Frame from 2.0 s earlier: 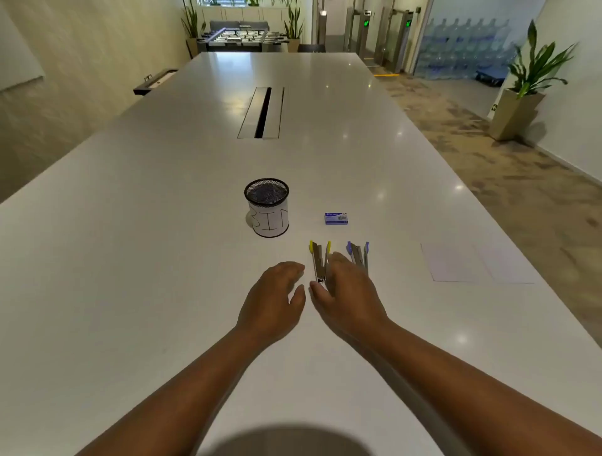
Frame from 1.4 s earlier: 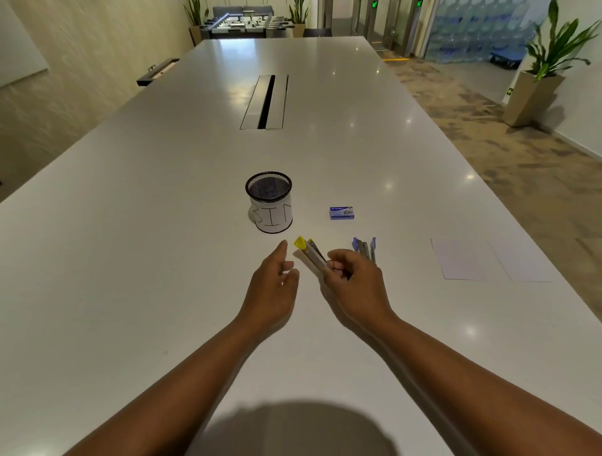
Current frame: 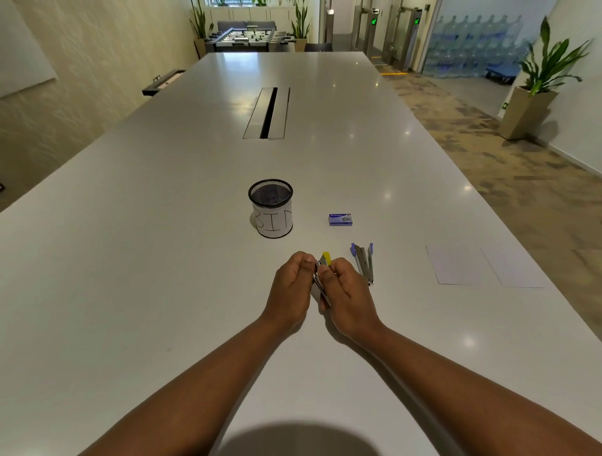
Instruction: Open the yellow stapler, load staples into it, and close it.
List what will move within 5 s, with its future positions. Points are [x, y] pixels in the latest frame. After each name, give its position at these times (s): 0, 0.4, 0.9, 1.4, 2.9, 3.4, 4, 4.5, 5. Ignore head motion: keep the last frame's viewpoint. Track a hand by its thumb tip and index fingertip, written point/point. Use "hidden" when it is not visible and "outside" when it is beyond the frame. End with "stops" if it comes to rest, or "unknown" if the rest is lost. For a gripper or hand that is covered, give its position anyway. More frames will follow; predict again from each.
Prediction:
yellow stapler: [324, 275] [323, 275] [332, 279] [330, 282] [328, 301] stops
left hand: [309, 257]/[317, 275] [309, 258]/[318, 275] [304, 254]/[311, 267] [303, 254]/[308, 260] [316, 258]/[323, 257] [315, 257]/[321, 259] [324, 259]/[325, 262] stops
right hand: [323, 265]/[325, 283] [324, 267]/[323, 282] [338, 258]/[337, 273] [337, 266]/[338, 276] [327, 294]/[324, 261] [322, 302]/[322, 269] [323, 301]/[318, 271] [325, 298]/[321, 276] [326, 296]/[323, 277]

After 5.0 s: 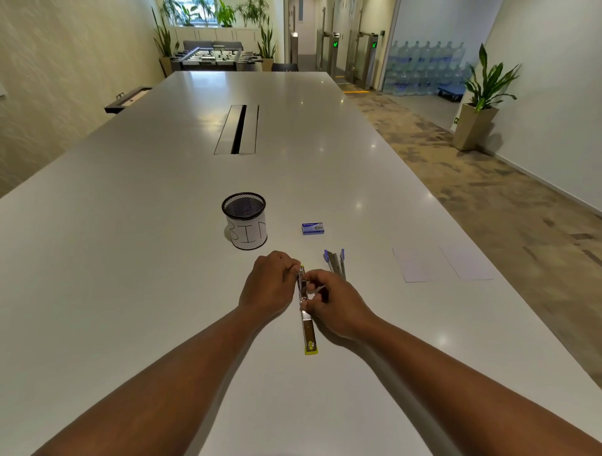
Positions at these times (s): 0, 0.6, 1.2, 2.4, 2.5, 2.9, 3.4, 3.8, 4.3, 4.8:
short strip of staples: hidden hidden hidden hidden hidden hidden hidden [322, 224] [322, 234] [323, 245]
left hand: [297, 262]/[299, 267] [290, 249]/[293, 244] [319, 234]/[311, 216] [312, 234]/[313, 228] stops
right hand: [303, 301]/[299, 283] [331, 249]/[328, 245] [325, 230]/[324, 221] [331, 224]/[325, 229] [329, 225]/[323, 228] [325, 226]/[323, 229] [321, 229]/[325, 230] [325, 218]/[326, 225] [324, 237]/[321, 243] [332, 225]/[330, 228]

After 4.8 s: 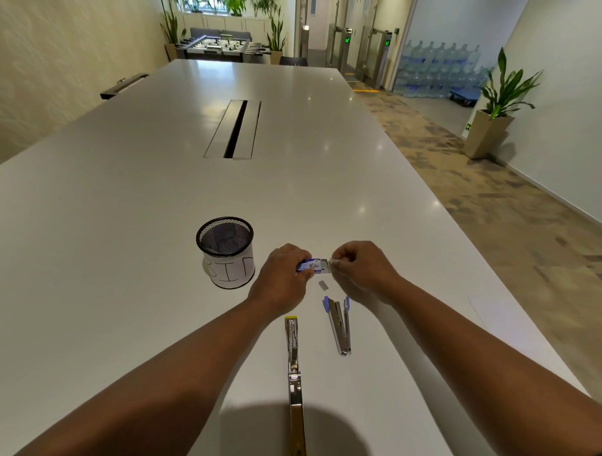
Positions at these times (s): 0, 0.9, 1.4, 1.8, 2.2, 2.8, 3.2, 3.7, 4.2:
short strip of staples: [323, 285] [323, 285] [324, 283] [324, 281] [325, 280] [305, 288] [293, 310] [292, 327] hidden
left hand: [311, 269]/[311, 259] [312, 267]/[312, 257] [311, 268]/[311, 256] [310, 269]/[308, 251] [304, 267]/[304, 258] [302, 293]/[309, 291] [286, 310]/[293, 309] [286, 324]/[293, 327] [293, 330]/[300, 330]
right hand: [336, 261]/[333, 263] [326, 267]/[325, 265] [326, 276]/[330, 276] [330, 289]/[334, 288] [329, 285]/[335, 282] [305, 294]/[310, 290] [295, 354]/[305, 351] [283, 367]/[300, 363] [285, 365]/[299, 363]

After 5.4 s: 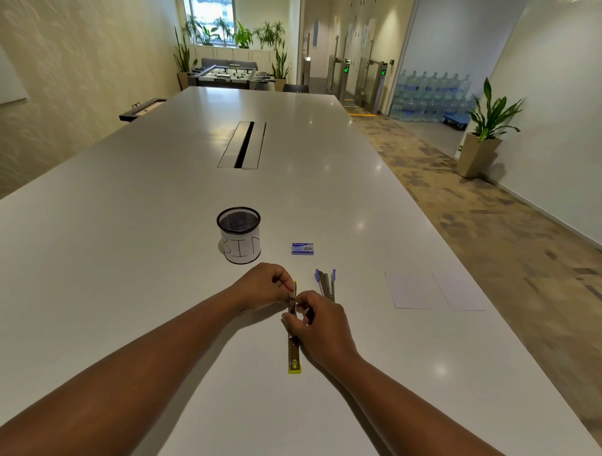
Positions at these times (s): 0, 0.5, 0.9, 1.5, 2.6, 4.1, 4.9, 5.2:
yellow stapler: [293, 327] [293, 327] [294, 327] [294, 326] [297, 325] [293, 290] [288, 302] [290, 309]
left hand: [288, 299]/[291, 291] [289, 294]/[292, 286] [289, 287]/[291, 285] [286, 286]/[289, 287] [294, 290]/[291, 283] [281, 270]/[288, 278] [283, 275]/[284, 293] [290, 274]/[286, 299]
right hand: [285, 311]/[294, 308] [285, 313]/[295, 310] [283, 314]/[296, 304] [286, 313]/[286, 311] [292, 329]/[289, 302] [291, 303]/[289, 288] [277, 306]/[293, 312] [278, 309]/[290, 316]

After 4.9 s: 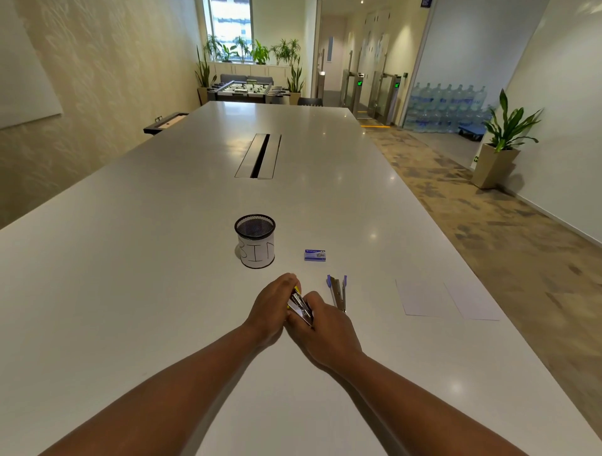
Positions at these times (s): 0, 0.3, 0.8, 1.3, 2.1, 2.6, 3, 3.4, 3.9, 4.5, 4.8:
yellow stapler: [300, 306] [301, 312] [301, 311] [302, 311] [302, 308] [307, 302] [312, 298] [309, 299] [310, 300] [311, 304] [337, 301]
left hand: [296, 279]/[296, 296] [303, 278]/[298, 302] [296, 276]/[295, 301] [295, 275]/[299, 295] [297, 275]/[301, 294] [297, 287]/[301, 297] [303, 280]/[300, 298] [298, 280]/[304, 296] [300, 282]/[300, 301] [303, 277]/[302, 302] [309, 281]/[311, 297]
right hand: [289, 308]/[304, 315] [290, 311]/[302, 319] [289, 313]/[300, 313] [289, 314]/[299, 312] [289, 312]/[302, 318] [296, 302]/[306, 307] [302, 299]/[308, 310] [306, 301]/[307, 311] [306, 300]/[309, 313] [301, 305]/[310, 314] [332, 308]/[348, 309]

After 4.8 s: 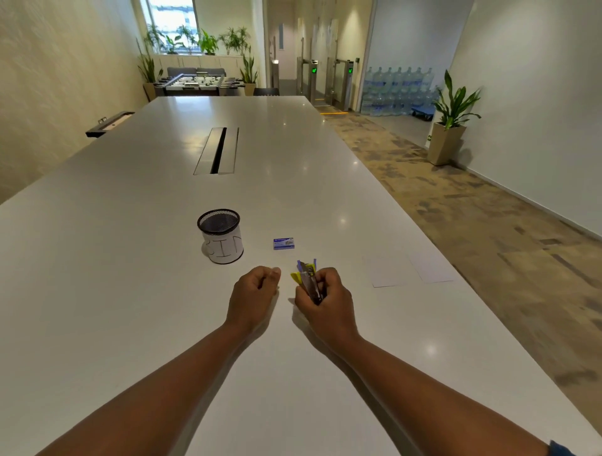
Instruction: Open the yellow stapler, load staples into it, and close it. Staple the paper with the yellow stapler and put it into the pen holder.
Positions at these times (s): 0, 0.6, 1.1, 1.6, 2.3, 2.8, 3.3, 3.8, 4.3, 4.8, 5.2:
yellow stapler: [308, 283] [411, 282] [418, 277] [425, 277] [338, 230] [331, 234] [329, 240] [337, 235] [335, 230] [325, 229] [323, 228]
small pale paper sheet: [385, 271] [385, 271] [390, 273] [389, 271] [286, 240] [277, 239] [288, 255] [291, 260] [283, 253] [283, 248] [279, 254]
left hand: [279, 268]/[283, 282] [382, 274]/[370, 252] [381, 276]/[372, 277] [369, 268]/[367, 263] [272, 244]/[267, 221] [262, 251]/[275, 225] [276, 249]/[282, 250] [267, 243]/[279, 238] [269, 244]/[269, 212] [280, 240]/[271, 227] [278, 239]/[269, 224]
right hand: [303, 290]/[319, 289] [398, 287]/[411, 277] [405, 284]/[412, 284] [412, 288]/[419, 287] [315, 243]/[314, 234] [304, 240]/[300, 239] [302, 251]/[308, 252] [316, 251]/[307, 245] [313, 233]/[302, 225] [298, 234]/[296, 231] [302, 238]/[296, 230]

